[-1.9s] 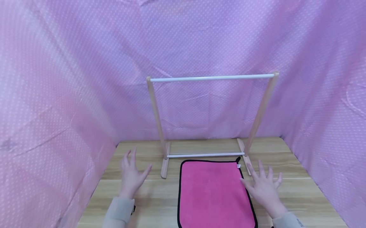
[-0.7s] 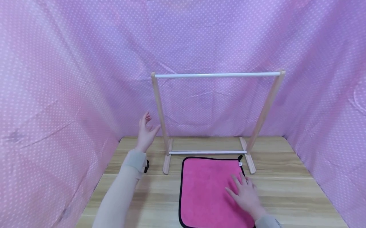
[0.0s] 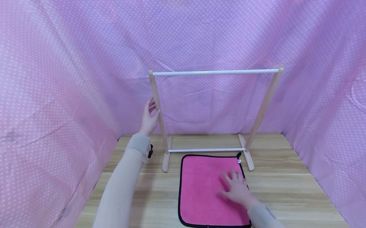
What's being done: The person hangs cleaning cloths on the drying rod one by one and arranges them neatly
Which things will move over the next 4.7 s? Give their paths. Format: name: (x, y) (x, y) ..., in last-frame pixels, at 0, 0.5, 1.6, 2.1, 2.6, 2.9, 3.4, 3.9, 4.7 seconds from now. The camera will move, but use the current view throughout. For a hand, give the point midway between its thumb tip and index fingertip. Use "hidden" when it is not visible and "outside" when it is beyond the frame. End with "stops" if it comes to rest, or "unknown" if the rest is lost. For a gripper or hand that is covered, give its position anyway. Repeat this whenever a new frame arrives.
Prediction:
pink cleaning cloth with black trim: (213, 189) (213, 189) (210, 188) (209, 188) (208, 188) (205, 186) (201, 180) (199, 164) (198, 138)
right hand: (218, 184) (213, 192) (213, 193) (213, 193) (211, 189) (206, 187) (202, 182) (200, 167) (202, 140)

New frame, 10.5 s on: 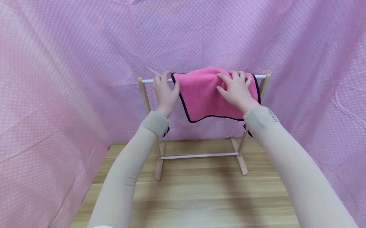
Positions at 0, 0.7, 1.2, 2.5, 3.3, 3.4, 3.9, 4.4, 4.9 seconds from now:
pink cleaning cloth with black trim: (214, 93) (214, 96) (213, 97) (205, 94) stops
left hand: (175, 75) (180, 81) (177, 80) (159, 80) (164, 89) (164, 87) (159, 81) (161, 90) (162, 98)
right hand: (218, 79) (238, 71) (248, 76) (249, 75) (248, 89) (248, 86) (252, 77) (248, 87) (245, 95)

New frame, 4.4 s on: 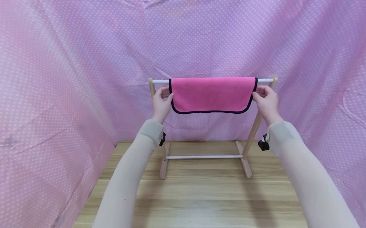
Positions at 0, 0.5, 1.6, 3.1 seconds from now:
left hand: (170, 90) (171, 98) (173, 107) (172, 108)
right hand: (254, 90) (252, 98) (249, 105) (245, 112)

